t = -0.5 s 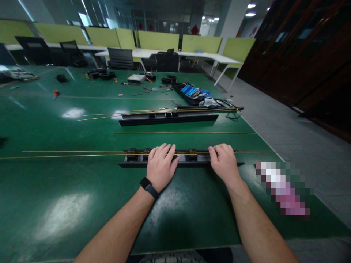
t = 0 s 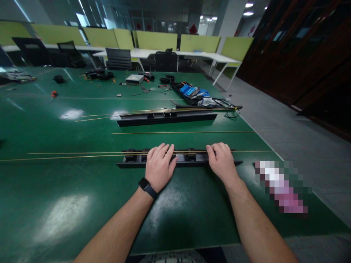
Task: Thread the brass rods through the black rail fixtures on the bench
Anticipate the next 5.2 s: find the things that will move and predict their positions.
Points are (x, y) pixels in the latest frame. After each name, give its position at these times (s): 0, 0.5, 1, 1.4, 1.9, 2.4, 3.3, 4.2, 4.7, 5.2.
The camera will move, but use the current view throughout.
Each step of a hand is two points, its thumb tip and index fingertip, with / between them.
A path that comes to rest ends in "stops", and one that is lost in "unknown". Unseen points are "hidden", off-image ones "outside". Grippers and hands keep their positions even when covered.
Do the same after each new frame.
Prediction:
thin brass rod: (144, 152) (144, 152) (141, 153) (143, 151) (148, 151) (150, 152) (155, 152) (159, 152) (159, 152) (164, 151)

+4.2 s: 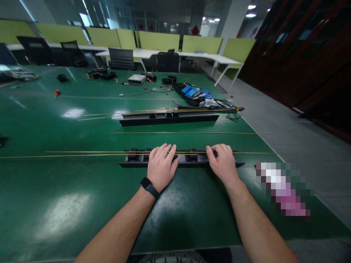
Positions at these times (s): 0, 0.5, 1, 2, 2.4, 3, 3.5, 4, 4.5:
thin brass rod: (161, 152) (161, 152) (166, 152) (168, 152) (169, 152) (171, 152) (174, 152) stops

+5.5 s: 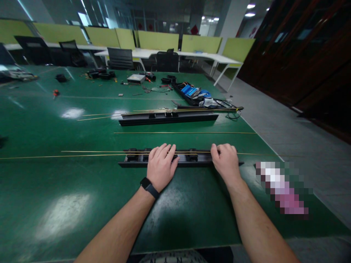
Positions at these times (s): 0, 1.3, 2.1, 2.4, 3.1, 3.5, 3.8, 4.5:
right hand: (212, 146)/(214, 154) (206, 148)/(208, 152) stops

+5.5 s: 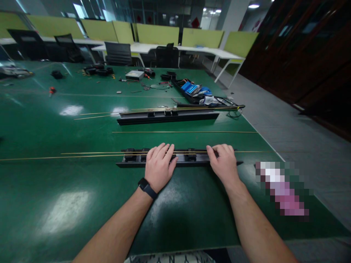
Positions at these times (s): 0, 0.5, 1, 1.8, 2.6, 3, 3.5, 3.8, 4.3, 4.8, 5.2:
thin brass rod: (178, 152) (180, 152) (184, 152) (188, 152) (191, 152) (194, 152) (194, 153) (197, 152) (199, 152) (202, 152) (203, 152)

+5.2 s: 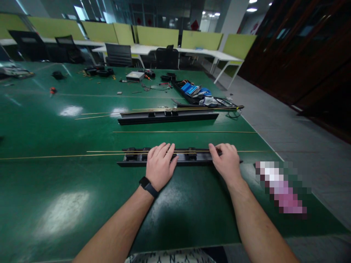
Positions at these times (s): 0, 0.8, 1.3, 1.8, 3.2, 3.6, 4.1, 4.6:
thin brass rod: (203, 151) (205, 151) (208, 151) (209, 151) (210, 151) (211, 150) (214, 151) (215, 151)

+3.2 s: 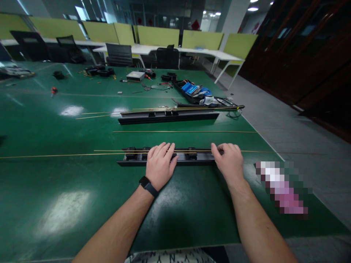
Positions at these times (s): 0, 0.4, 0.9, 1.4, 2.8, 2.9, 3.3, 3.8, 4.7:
thin brass rod: (210, 150) (211, 150) (215, 151) (215, 151) (219, 150) (219, 150) (222, 151) (221, 150) (224, 151)

